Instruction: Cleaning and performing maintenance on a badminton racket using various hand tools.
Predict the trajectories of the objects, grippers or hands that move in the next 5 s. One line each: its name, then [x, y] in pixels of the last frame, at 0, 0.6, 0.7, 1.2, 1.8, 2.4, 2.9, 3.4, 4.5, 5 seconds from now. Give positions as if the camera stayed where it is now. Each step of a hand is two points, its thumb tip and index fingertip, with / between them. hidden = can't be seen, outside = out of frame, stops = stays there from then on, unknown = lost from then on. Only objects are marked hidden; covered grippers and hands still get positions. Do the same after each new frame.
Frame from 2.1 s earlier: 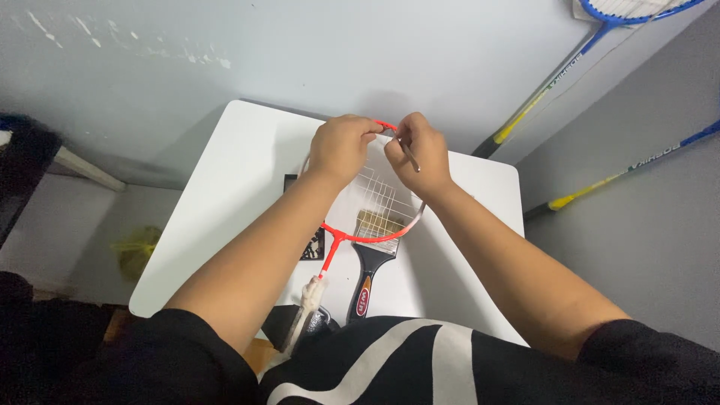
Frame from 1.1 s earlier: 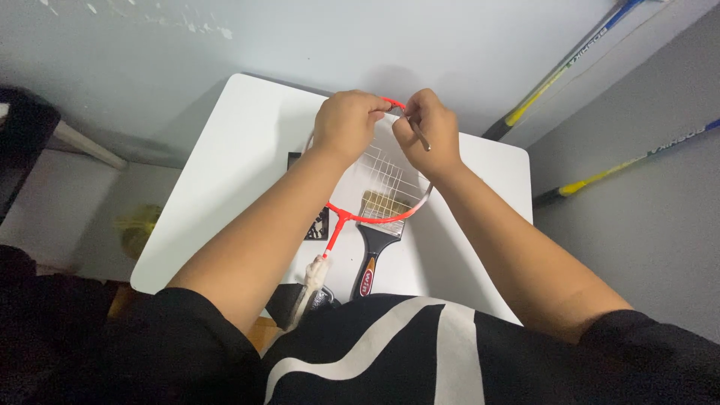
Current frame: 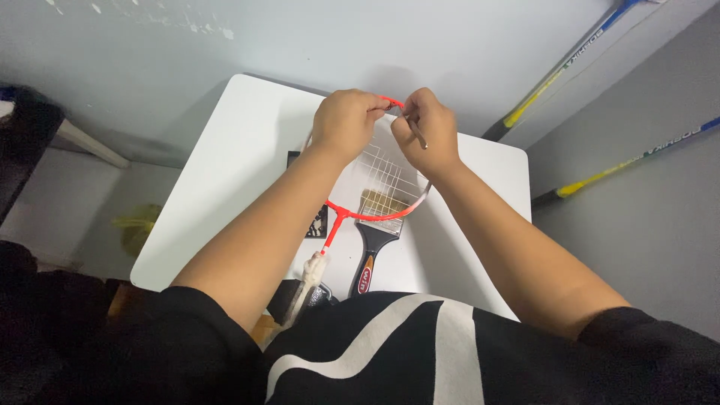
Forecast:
slim metal hand tool: [417, 133] [412, 143] [413, 144] [412, 145] [408, 146] [406, 145] [406, 144] [407, 150] stops
left hand: [380, 111]/[386, 105] [377, 109]/[382, 103] [377, 109]/[382, 102] [376, 109]/[381, 102] [377, 111]/[380, 105] [379, 108]/[382, 104] [378, 108]/[383, 105] [378, 101]/[373, 106] stops
right hand: [404, 121]/[410, 113] [400, 126]/[403, 121] [400, 127]/[403, 122] [402, 131]/[402, 126] [400, 135]/[401, 128] [397, 135]/[399, 125] [397, 135]/[397, 126] [398, 136]/[401, 130] [395, 141]/[394, 131] [394, 140]/[393, 132]

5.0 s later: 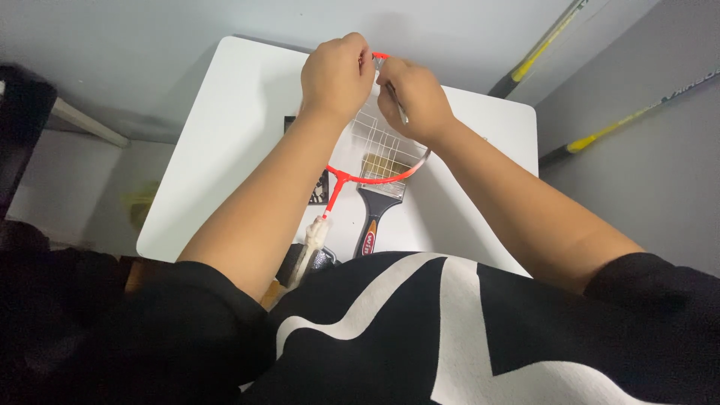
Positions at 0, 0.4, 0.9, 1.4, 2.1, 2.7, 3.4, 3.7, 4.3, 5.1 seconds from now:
slim metal hand tool: [398, 105] [393, 105] [387, 110] [386, 113] [387, 112] [388, 113] [399, 102] [412, 93] [405, 98] [407, 96]
small red-handled awl: hidden hidden hidden hidden [353, 72] [353, 72] [353, 72] [360, 65] [356, 55] [350, 42]
left hand: [365, 56]/[362, 57] [370, 56]/[364, 53] [386, 56]/[383, 51] [372, 49]/[370, 50] [322, 14]/[326, 32] [317, 40]/outside [341, 57]/[357, 28] [364, 65]/[361, 40] [362, 42]/[348, 44] [359, 41]/[351, 20]
right hand: [388, 93]/[385, 84] [381, 91]/[376, 39] [379, 94]/[369, 58] [381, 95]/[366, 62] [382, 94]/[362, 52] [379, 94]/[363, 54] [371, 78]/[364, 60] [386, 71]/[397, 66] [382, 79]/[390, 84] [383, 76]/[390, 81]

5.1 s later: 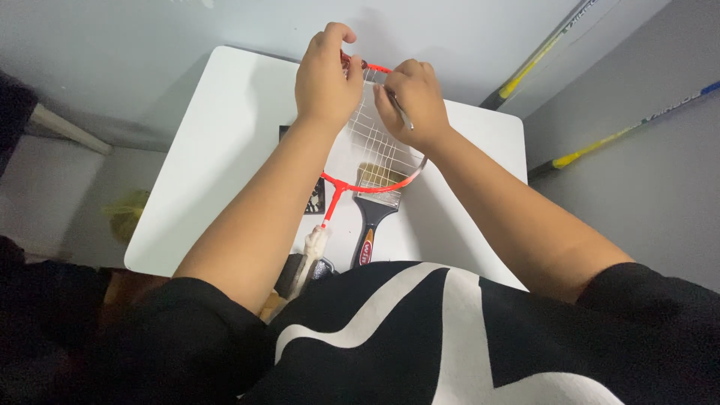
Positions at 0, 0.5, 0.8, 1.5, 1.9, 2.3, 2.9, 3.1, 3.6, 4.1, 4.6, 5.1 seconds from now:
red and white badminton racket: [357, 154] [343, 159] [338, 164] [339, 165] [337, 165] [335, 160] [338, 166] stops
slim metal hand tool: [402, 111] [388, 115] [377, 123] [384, 123] [383, 118] [379, 118] [383, 126] [386, 125] [385, 127] [386, 125] stops
small red-handled awl: [350, 61] [346, 62] [343, 62] [328, 68] [344, 75] [346, 77] [354, 83] [352, 86] [348, 92] [347, 88] [350, 88] [355, 86]
left hand: [356, 58]/[350, 38] [354, 54]/[340, 58] [340, 49]/[330, 63] [336, 65]/[323, 52] [331, 58]/[324, 60] [334, 62]/[319, 50] [340, 70]/[332, 57] [332, 77]/[329, 60] [348, 93]/[352, 80] [355, 86]/[350, 78] [354, 87]/[356, 76] [352, 89]/[358, 80]
right hand: [379, 92]/[386, 97] [369, 93]/[378, 99] [363, 98]/[370, 97] [364, 97]/[369, 103] [366, 98]/[370, 98] [365, 100]/[370, 105] [368, 104]/[374, 111] [369, 104]/[375, 108] [369, 105]/[376, 111] stops

